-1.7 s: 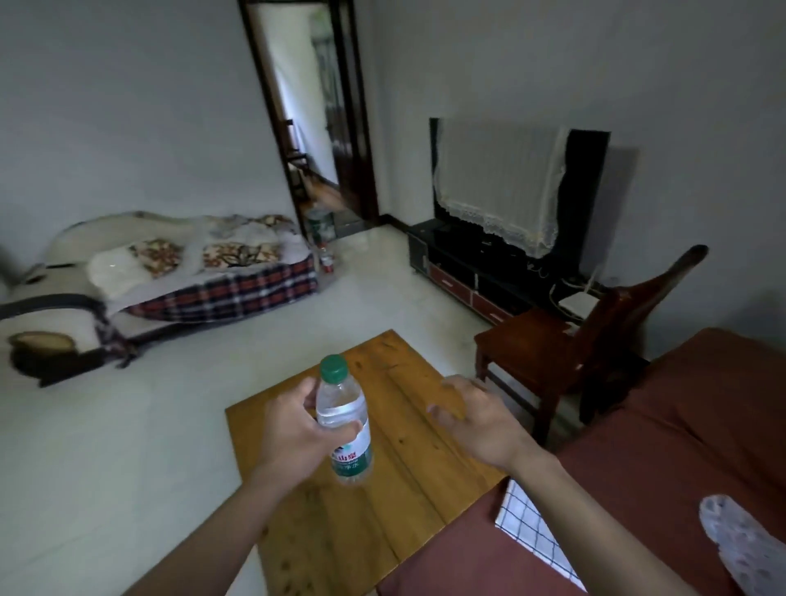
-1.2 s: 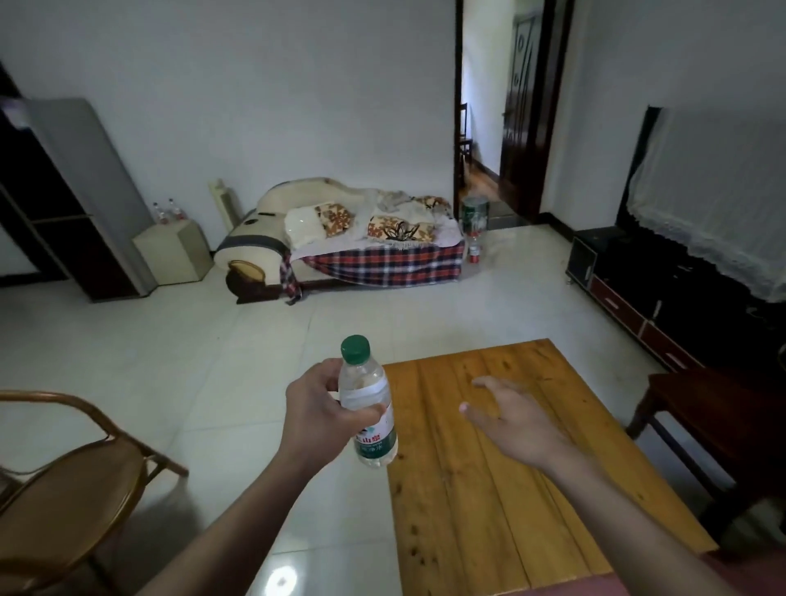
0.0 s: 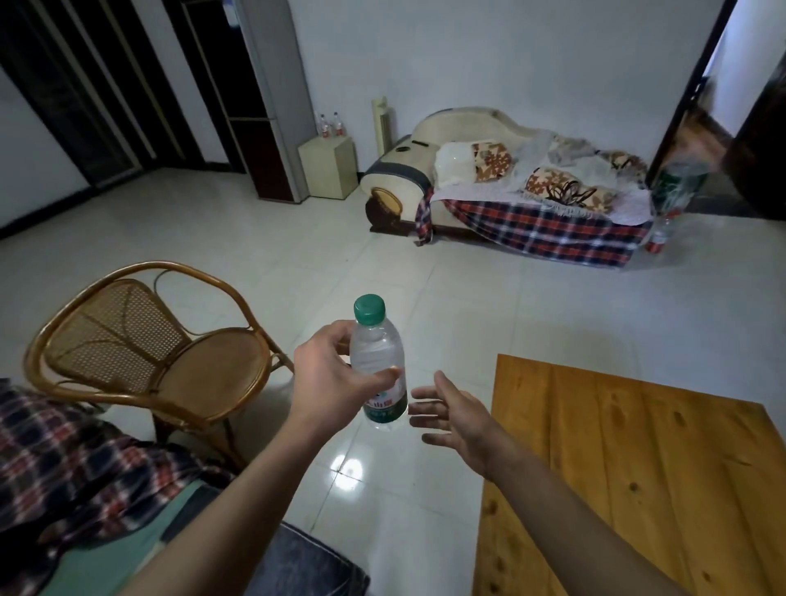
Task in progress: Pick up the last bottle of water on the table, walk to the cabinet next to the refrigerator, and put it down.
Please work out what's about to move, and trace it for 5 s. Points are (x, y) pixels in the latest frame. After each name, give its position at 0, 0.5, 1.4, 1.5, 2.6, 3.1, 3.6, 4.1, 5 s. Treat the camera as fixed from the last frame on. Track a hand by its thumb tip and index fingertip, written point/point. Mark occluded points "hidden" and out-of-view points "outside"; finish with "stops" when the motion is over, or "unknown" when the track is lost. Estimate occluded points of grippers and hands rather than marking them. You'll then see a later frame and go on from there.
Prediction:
clear water bottle with green cap: (378, 362) (323, 295) (372, 213) (377, 204) (304, 154) (308, 126) (292, 112) (280, 102) (287, 84)
left hand: (396, 371)/(371, 333) (341, 300)/(319, 270) (385, 219)/(366, 197) (391, 209)/(371, 188) (314, 158)/(302, 143) (315, 129)/(304, 116) (299, 113)/(291, 104) (286, 103)/(279, 95) (293, 85)/(286, 78)
right hand: (436, 374)/(411, 397) (388, 303)/(371, 330) (419, 229)/(397, 254) (421, 223)/(400, 246) (342, 170)/(331, 189) (339, 140)/(328, 156) (320, 124)/(313, 140) (305, 114)/(298, 129) (311, 96)/(304, 108)

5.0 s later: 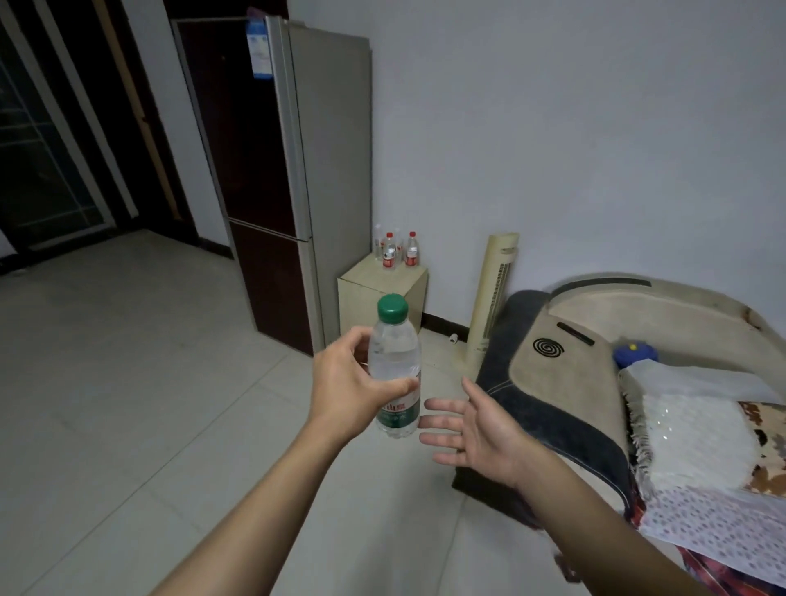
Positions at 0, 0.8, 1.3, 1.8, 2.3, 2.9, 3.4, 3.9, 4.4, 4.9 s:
clear water bottle with green cap: (394, 366) (381, 234) (384, 204) (375, 184) (390, 183) (391, 180) (379, 201) (378, 229) (381, 250) (381, 251)
left hand: (418, 380)/(393, 338) (391, 244)/(380, 223) (392, 209)/(384, 193) (382, 187)/(374, 178) (396, 188)/(391, 179) (395, 184)/(390, 177) (383, 206)/(378, 198) (382, 235)/(378, 225) (386, 255)/(381, 246) (385, 254)/(381, 247)
right hand: (462, 379)/(425, 407) (412, 260)/(393, 279) (412, 222)/(398, 240) (399, 201)/(388, 217) (406, 200)/(396, 212) (405, 192)/(397, 204) (396, 200)/(401, 216) (401, 221)/(407, 240) (405, 240)/(410, 253) (401, 242)/(405, 254)

